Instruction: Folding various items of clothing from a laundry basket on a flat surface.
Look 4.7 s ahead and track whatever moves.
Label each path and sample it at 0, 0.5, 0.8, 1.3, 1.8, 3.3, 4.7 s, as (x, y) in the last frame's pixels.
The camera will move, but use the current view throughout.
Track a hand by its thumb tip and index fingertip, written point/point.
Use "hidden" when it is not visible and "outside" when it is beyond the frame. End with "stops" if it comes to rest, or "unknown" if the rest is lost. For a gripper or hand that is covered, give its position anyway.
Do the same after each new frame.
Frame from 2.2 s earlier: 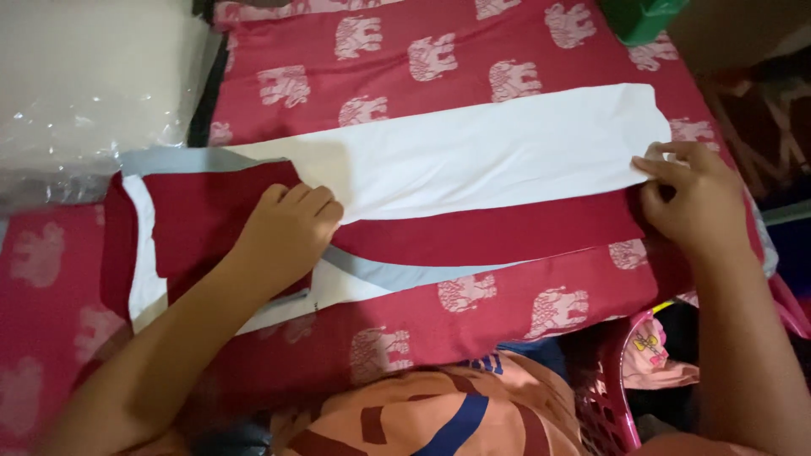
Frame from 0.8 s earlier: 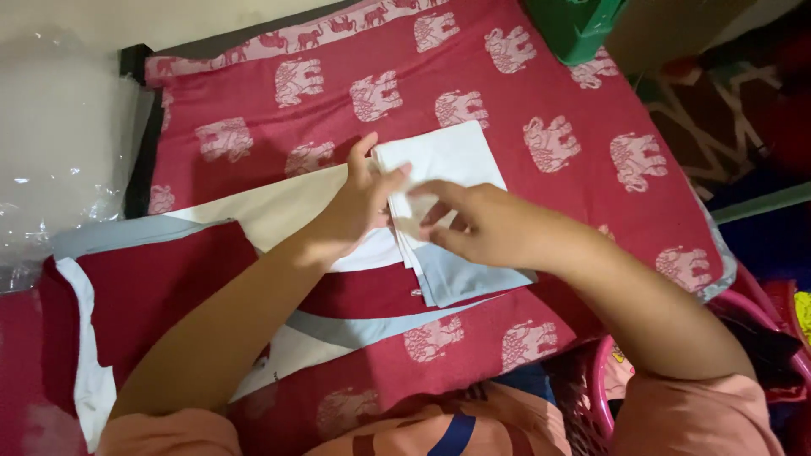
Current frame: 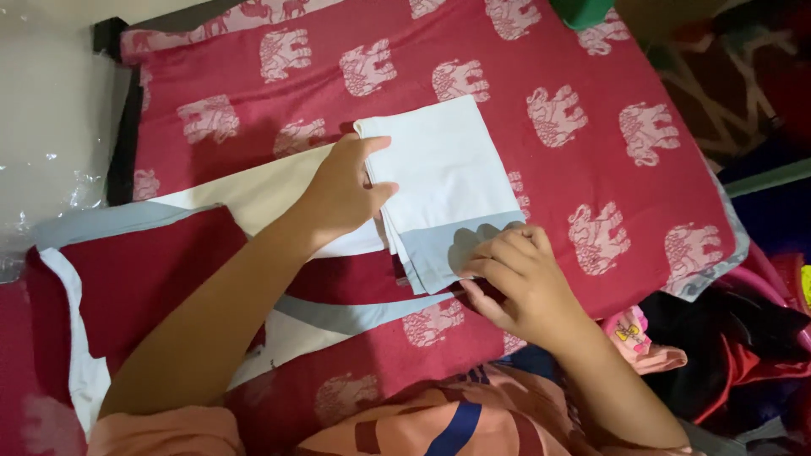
white and maroon polo shirt: (304, 247) (291, 245) (292, 249) (295, 251) (307, 244) (325, 254) (402, 229)
left hand: (393, 190)/(385, 143) (402, 266)/(385, 261) (407, 293)/(394, 276) (362, 225)/(355, 228) (218, 113)/(228, 85) (51, 336)/(27, 351) (95, 319)/(59, 304)
right hand: (460, 284)/(464, 273) (445, 292)/(454, 270) (447, 289)/(453, 272) (449, 289)/(456, 273) (457, 290)/(453, 268) (491, 163)/(503, 178) (591, 148)/(596, 131)

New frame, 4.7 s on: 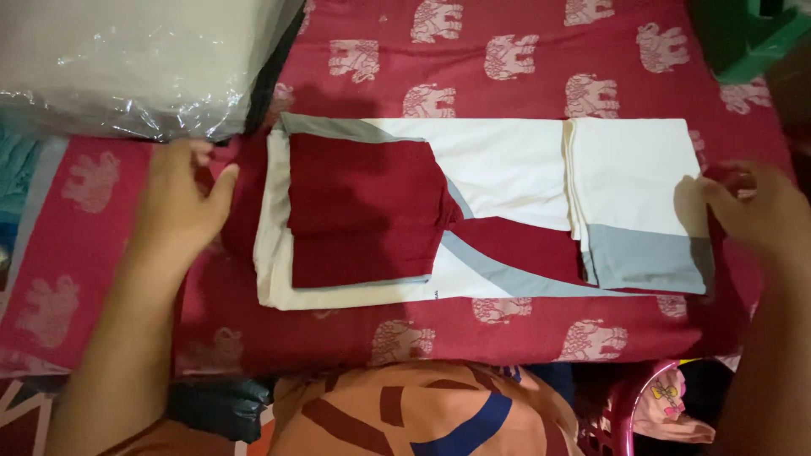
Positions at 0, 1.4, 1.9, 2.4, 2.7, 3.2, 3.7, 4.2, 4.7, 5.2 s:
white and maroon polo shirt: (482, 209) (478, 216) (504, 205) (428, 203) (383, 208) stops
left hand: (227, 173)/(204, 148) (287, 111)/(284, 89) (490, 190)/(510, 189) (439, 169)/(453, 165) (305, 184)/(307, 158) (314, 190)/(269, 114) (395, 231)/(383, 126) (397, 227)/(386, 125) (383, 183)/(359, 117) (313, 122)/(308, 84)
right hand: (709, 190)/(717, 176) (681, 166)/(684, 176) (713, 196)/(722, 123) (622, 171)/(584, 135) (610, 179)/(579, 154) (520, 186)/(508, 152) (438, 269)/(402, 152) (440, 268)/(402, 153) (426, 250)/(403, 151) (420, 239)/(402, 152)

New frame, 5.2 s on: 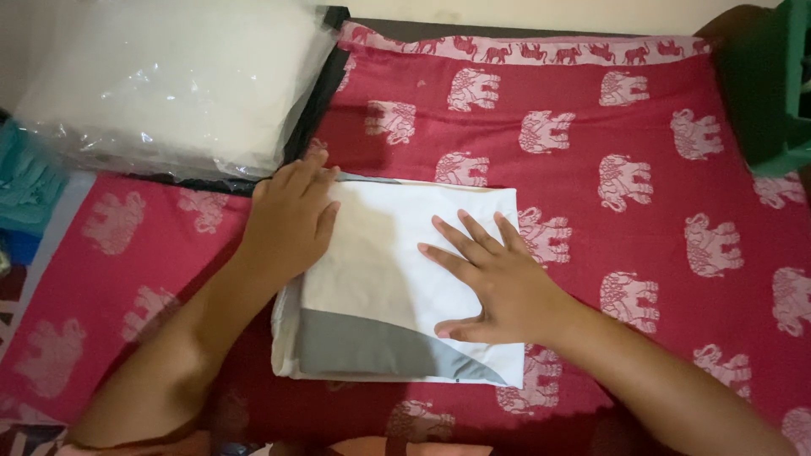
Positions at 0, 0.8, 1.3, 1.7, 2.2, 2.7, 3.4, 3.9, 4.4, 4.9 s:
white and maroon polo shirt: (399, 281) (399, 292) (410, 290) (412, 289) (532, 213) (789, 52) (678, 124) (692, 130) (682, 130) (692, 135)
left hand: (335, 206)/(334, 169) (375, 280)/(372, 211) (387, 351)/(390, 228) (387, 349)/(392, 225) (394, 322)/(399, 222) (395, 320)/(399, 232) (394, 316)/(398, 232) (391, 316)/(395, 233) (387, 310)/(394, 229) (368, 291)/(383, 216)
right hand: (437, 339)/(425, 248) (535, 247)/(541, 242) (498, 280)/(494, 268) (476, 280)/(485, 257) (605, 217)/(586, 176) outside (658, 221)/(655, 166) (638, 180)/(637, 149) (584, 228)/(616, 164) (666, 353)/(709, 310)

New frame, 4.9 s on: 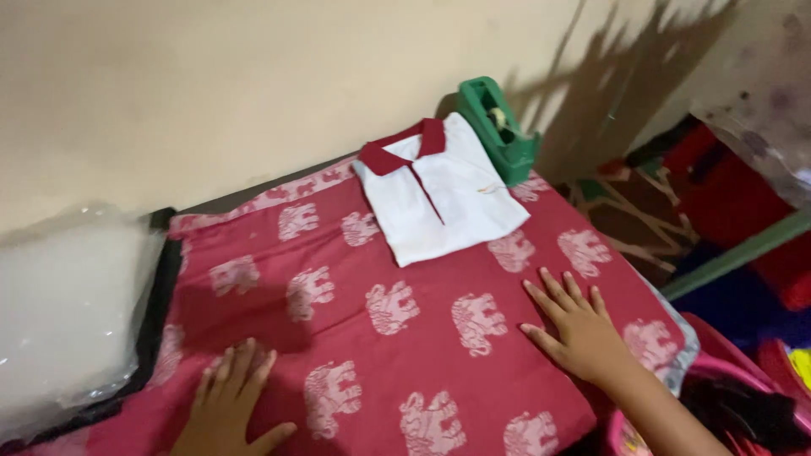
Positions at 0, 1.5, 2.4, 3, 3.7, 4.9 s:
small peach shirt with strawberry print: hidden (661, 448) (727, 420) (703, 449) (599, 411) (368, 381)
left hand: (292, 429)/(270, 354) outside outside/(625, 451) outside/(674, 408) (593, 407)/(581, 376) (310, 440)/(299, 407)
right hand: (525, 329)/(529, 283) outside/(680, 448) (766, 434)/(761, 413) (720, 455)/(720, 432) (662, 453)/(636, 361) (453, 370)/(444, 334)

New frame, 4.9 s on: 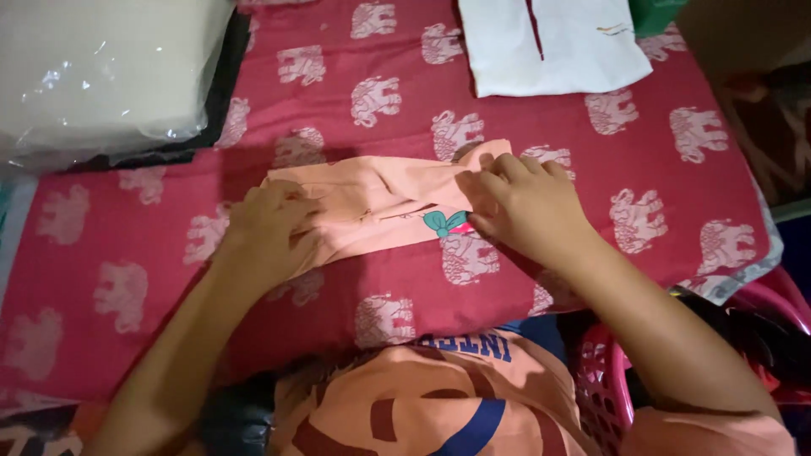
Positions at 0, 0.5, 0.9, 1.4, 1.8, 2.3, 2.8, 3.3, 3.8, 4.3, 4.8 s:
small peach shirt with strawberry print: (387, 203) (383, 174) (375, 182) (378, 190) (368, 191) (368, 190) (369, 189) (378, 180) (332, 39) (356, 116) (374, 169)
left hand: (320, 236)/(315, 205) (258, 130)/(208, 68) (330, 228)/(324, 203) (326, 245)/(315, 228) (302, 259)/(305, 233) (281, 266)/(270, 256) (285, 273)/(264, 260) (265, 208)/(267, 198) outside (227, 226)/(223, 189) (256, 199)/(259, 178)
right hand: (474, 218)/(478, 180) (489, 77)/(489, 32) (447, 206)/(453, 181) (467, 224)/(468, 212) (470, 220)/(463, 210) (474, 226)/(468, 215) (480, 224)/(477, 214) (504, 187)/(496, 173) outside (538, 163)/(525, 146) (521, 168)/(513, 156)

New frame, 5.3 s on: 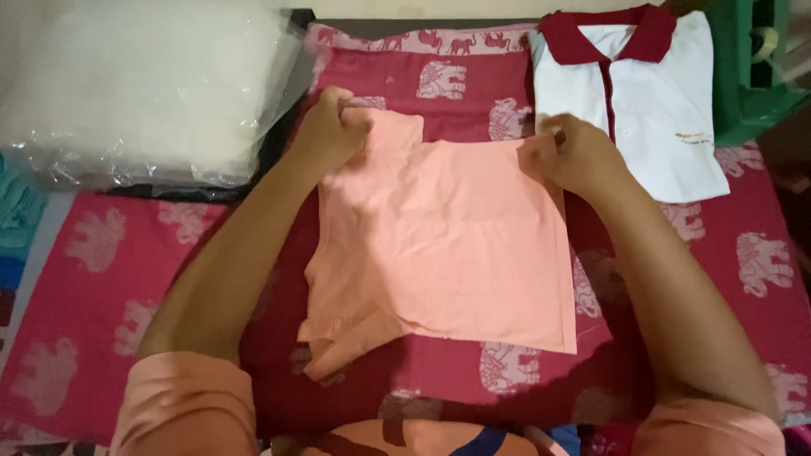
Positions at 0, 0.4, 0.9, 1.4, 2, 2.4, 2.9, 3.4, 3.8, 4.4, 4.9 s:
small peach shirt with strawberry print: (437, 241) (438, 239) (441, 240) (438, 263) (439, 269) stops
left hand: (360, 121)/(348, 102) (365, 121)/(349, 85) (355, 148)/(364, 123) (319, 220)/(335, 218) (319, 175)/(325, 170) (323, 181)/(323, 179) (322, 182)/(327, 172) (348, 207)/(348, 192) (381, 262)/(374, 232) (387, 274)/(385, 253) (328, 186)/(335, 176)
right hand: (547, 144)/(551, 127) (533, 153)/(542, 137) (550, 163)/(548, 150) (554, 224)/(545, 219) (544, 197)/(562, 194) (538, 202)/(558, 181) (539, 199)/(561, 179) (516, 242)/(520, 226) (520, 238)/(518, 227) (547, 236)/(558, 238) (564, 193)/(556, 178)

